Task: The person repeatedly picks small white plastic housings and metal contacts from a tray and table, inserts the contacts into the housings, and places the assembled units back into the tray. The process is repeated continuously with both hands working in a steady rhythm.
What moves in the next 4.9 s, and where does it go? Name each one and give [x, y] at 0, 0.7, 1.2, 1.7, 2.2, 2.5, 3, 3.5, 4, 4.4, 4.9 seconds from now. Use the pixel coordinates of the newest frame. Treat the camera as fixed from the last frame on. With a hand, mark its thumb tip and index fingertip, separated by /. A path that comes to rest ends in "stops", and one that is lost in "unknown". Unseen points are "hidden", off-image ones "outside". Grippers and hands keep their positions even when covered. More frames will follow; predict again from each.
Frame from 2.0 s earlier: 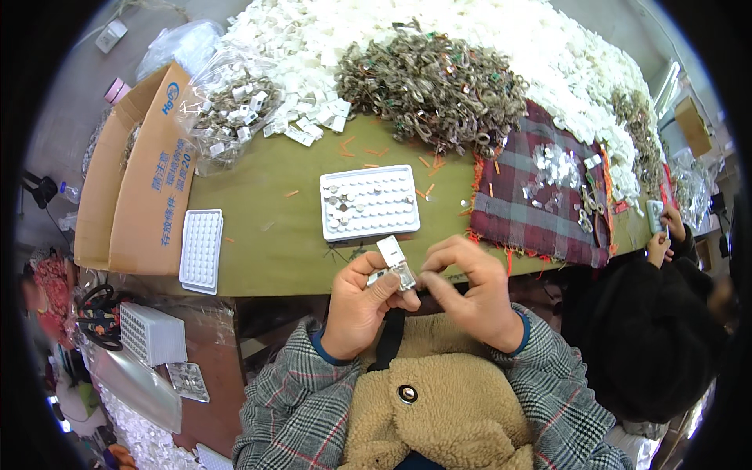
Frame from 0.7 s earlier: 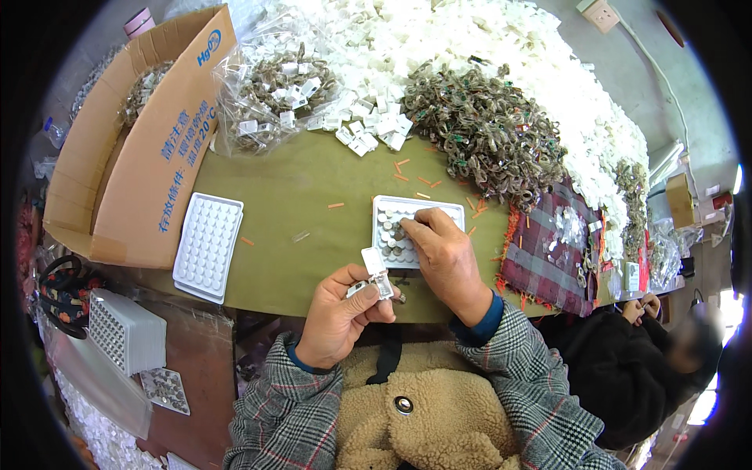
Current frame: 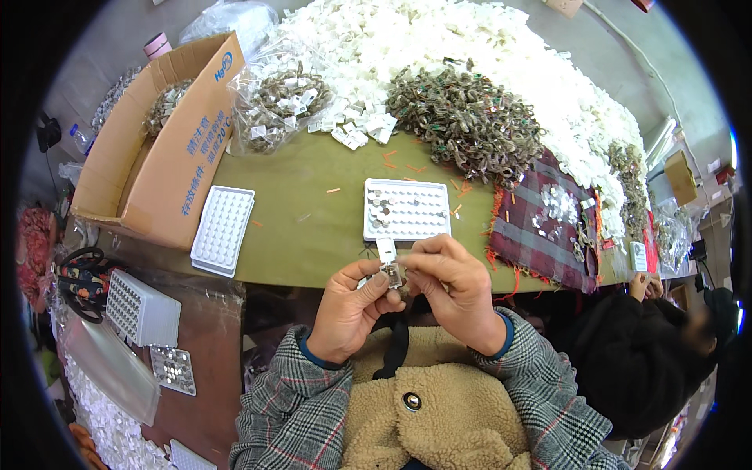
white hinged plastic housing: [390, 263] [365, 285] [358, 249] [360, 243] [386, 262] [377, 268] [380, 278] [374, 268] [398, 265] [378, 266] [396, 284]
coiled wire light string with contacts: [385, 284] [382, 310] [386, 261] [384, 265] hidden hidden hidden hidden hidden [399, 301] hidden
left hand: [378, 275]/[391, 264] [364, 295]/[373, 294] [358, 260]/[367, 253] [360, 255]/[369, 246] [386, 280]/[392, 273] [379, 287]/[386, 279] [377, 296]/[389, 289] [373, 281]/[381, 277] [391, 276]/[396, 280] [372, 279]/[380, 285] [402, 293]/[408, 286]
right hand: [410, 280]/[400, 260] [406, 274]/[403, 259] [401, 230]/[389, 217] [395, 239]/[398, 229] [402, 291]/[401, 275] [395, 299]/[391, 288] [396, 299]/[394, 290] [388, 305]/[383, 283] [409, 283]/[410, 275] [394, 295]/[390, 282] [430, 276]/[417, 271]

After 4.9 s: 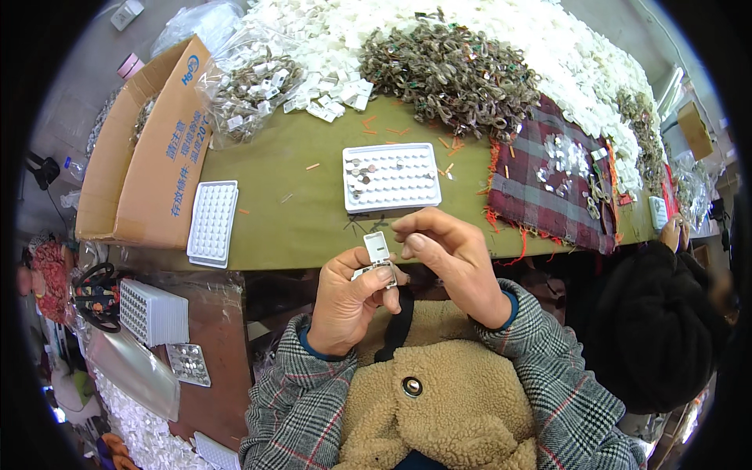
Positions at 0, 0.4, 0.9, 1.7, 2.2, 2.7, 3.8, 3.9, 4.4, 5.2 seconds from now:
white hinged plastic housing: [380, 257] [416, 263] [405, 271] [455, 266] [459, 255] [461, 253] [440, 260] [440, 261] [444, 261] [321, 230]
coiled wire light string with contacts: hidden hidden hidden [468, 281] [469, 277] [472, 274] [451, 278] [450, 277] hidden hidden
left hand: [385, 266]/[393, 258] [401, 254]/[420, 255] [385, 254]/[405, 262] [448, 257]/[456, 252] [452, 246]/[460, 244] [453, 242]/[462, 241] [428, 255]/[440, 246] [431, 256]/[441, 247] [434, 255]/[443, 249] [313, 208]/[323, 210]
right hand: [410, 246]/[398, 242] [420, 267]/[415, 250] [406, 284]/[414, 269] [541, 212]/[544, 206] [535, 218]/[535, 210] [534, 209]/[538, 206] [457, 255]/[460, 246] [456, 255]/[458, 247] [460, 260]/[462, 251] [327, 121]/[332, 117]

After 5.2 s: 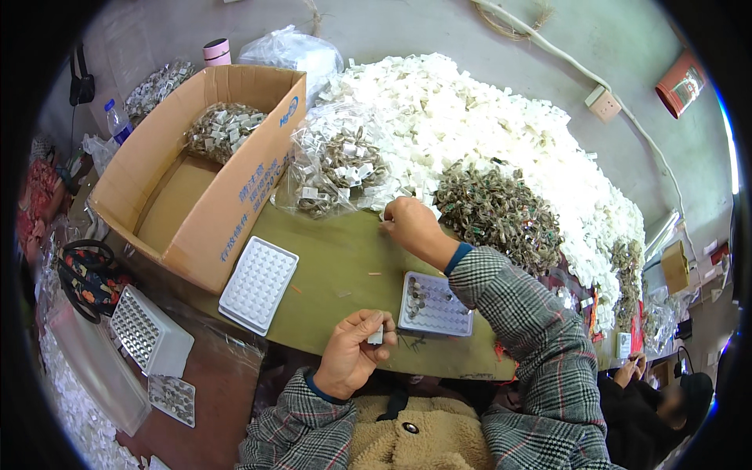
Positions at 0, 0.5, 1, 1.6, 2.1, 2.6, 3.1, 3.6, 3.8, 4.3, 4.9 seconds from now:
white hinged plastic housing: [376, 335] hidden hidden hidden hidden hidden hidden [451, 370] [451, 371] [445, 368] hidden
white hinged plastic housing: [384, 216] [389, 331] [377, 316] [401, 327] [442, 338] [472, 380] [471, 391] [465, 365] [467, 366] [462, 362] [459, 375]
coiled wire light string with contacts: hidden hidden hidden [465, 224] [466, 344] [486, 378] [463, 363] [515, 360] [485, 378] [449, 346] [448, 346]
left hand: [374, 314]/[381, 318] [372, 316]/[391, 322] [367, 320]/[380, 314] [395, 332]/[410, 326] [431, 339]/[453, 332] [468, 388]/[475, 376] [471, 401]/[472, 387] [467, 377]/[468, 364] [466, 377]/[466, 367] [459, 368]/[462, 364] [469, 382]/[462, 370]
right hand: [387, 226]/[392, 223] [410, 353]/[405, 343] [471, 267]/[471, 264] [472, 224]/[472, 220] [471, 355]/[482, 354] [492, 368]/[485, 361] [479, 374]/[480, 368] [514, 362]/[514, 358] [491, 382]/[489, 376] [467, 389]/[474, 373] [471, 385]/[477, 378]

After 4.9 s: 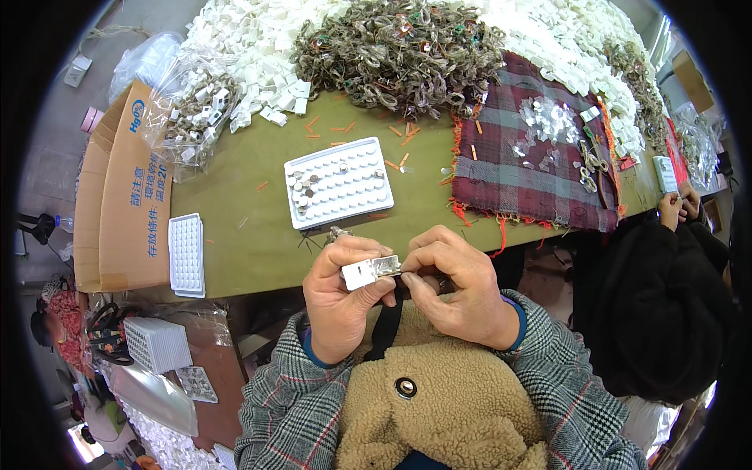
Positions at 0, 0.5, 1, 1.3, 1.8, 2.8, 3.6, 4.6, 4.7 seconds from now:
white hinged plastic housing: hidden hidden hidden [357, 280] hidden hidden [306, 279] stops
white hinged plastic housing: [371, 271] [371, 273] [376, 257] [380, 257] [311, 248] [305, 237] [322, 249] [314, 246] [307, 245]
coiled wire light string with contacts: [338, 236] [338, 235] [410, 272] [379, 271] [333, 269] [328, 247] hidden hidden hidden
left hand: [391, 279]/[376, 263] [389, 282]/[381, 263] [369, 265]/[387, 250] [382, 277]/[387, 264] [302, 257]/[314, 249] [295, 248]/[311, 232] [315, 269]/[330, 254] [318, 269]/[329, 249] [314, 267]/[325, 250]
right hand: [411, 278]/[411, 268] [403, 277]/[405, 273] [419, 263]/[422, 254] [393, 280]/[397, 270] [361, 175]/[353, 163] [336, 218]/[319, 208] [332, 263]/[310, 253] [341, 282]/[312, 270] [340, 280]/[307, 264]

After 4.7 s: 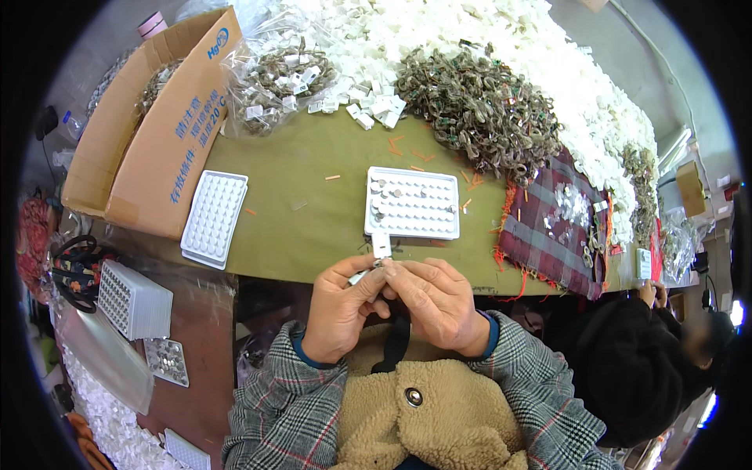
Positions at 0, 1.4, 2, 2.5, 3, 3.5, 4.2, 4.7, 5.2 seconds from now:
white hinged plastic housing: [358, 278] hidden [390, 294] [412, 300] [433, 305] [452, 309] [395, 316] [397, 312] [410, 310]
white hinged plastic housing: [382, 250] [399, 258] [416, 269] [418, 284] [474, 299] [468, 291] [419, 289] [421, 288] [434, 285]
coiled wire light string with contacts: hidden hidden hidden hidden hidden [476, 309] [433, 304] hidden hidden
left hand: [378, 273]/[388, 260] [392, 277]/[401, 273] [414, 293]/[419, 288] [405, 272]/[423, 278] [457, 280]/[462, 285] [462, 279]/[470, 281] [404, 285]/[420, 272] [410, 283]/[422, 273] [425, 281]/[433, 271]
right hand: [405, 290]/[395, 268] [411, 289]/[409, 275] [411, 279]/[416, 279] [425, 307]/[432, 281] [496, 301]/[507, 288] [538, 237]/[540, 233] [442, 293]/[446, 286] [437, 293]/[441, 282] [449, 287]/[454, 281]

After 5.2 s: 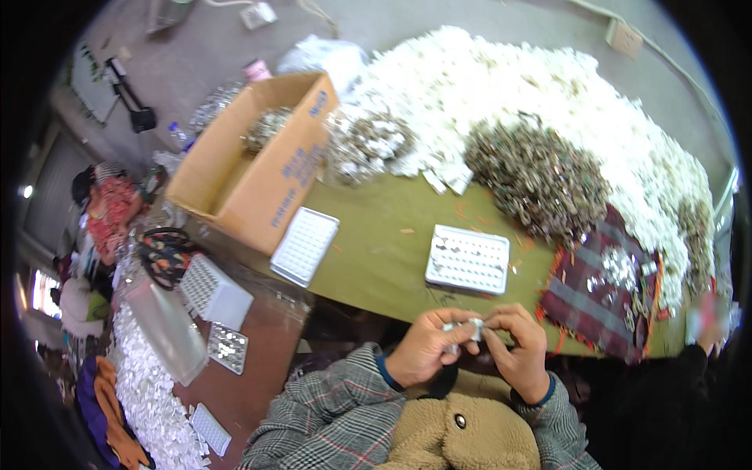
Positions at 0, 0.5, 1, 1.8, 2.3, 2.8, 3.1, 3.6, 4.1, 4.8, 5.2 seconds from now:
white hinged plastic housing: [451, 348] [437, 303] hidden hidden hidden hidden hidden hidden hidden hidden hidden
white hinged plastic housing: [475, 329] [450, 273] hidden hidden hidden hidden hidden hidden hidden hidden hidden
white hinged plastic housing: hidden hidden hidden [403, 203] [391, 205] [507, 312] [503, 322] [501, 325] [503, 334] [496, 332] [492, 315]
coiled wire light string with contacts: hidden hidden hidden hidden [572, 237] [536, 306] [515, 351] [514, 326] [534, 328] [506, 341] [497, 328]
left hand: [469, 325]/[477, 318] [446, 277]/[455, 263] [424, 175]/[423, 171] [400, 209]/[400, 199] [389, 209]/[399, 209] [503, 316]/[517, 315] [497, 322]/[514, 325] [503, 338]/[506, 328] [504, 346]/[509, 336] [496, 337]/[504, 327] [487, 324]/[497, 319]
right hand: [487, 333]/[491, 327] [507, 327]/[512, 319] [517, 322]/[521, 317] [560, 279]/[562, 276] [581, 243]/[581, 246] [549, 309]/[542, 313] [528, 353]/[520, 354] [509, 339]/[518, 328] [534, 332]/[540, 325] [508, 351]/[509, 340] [495, 348]/[503, 327]

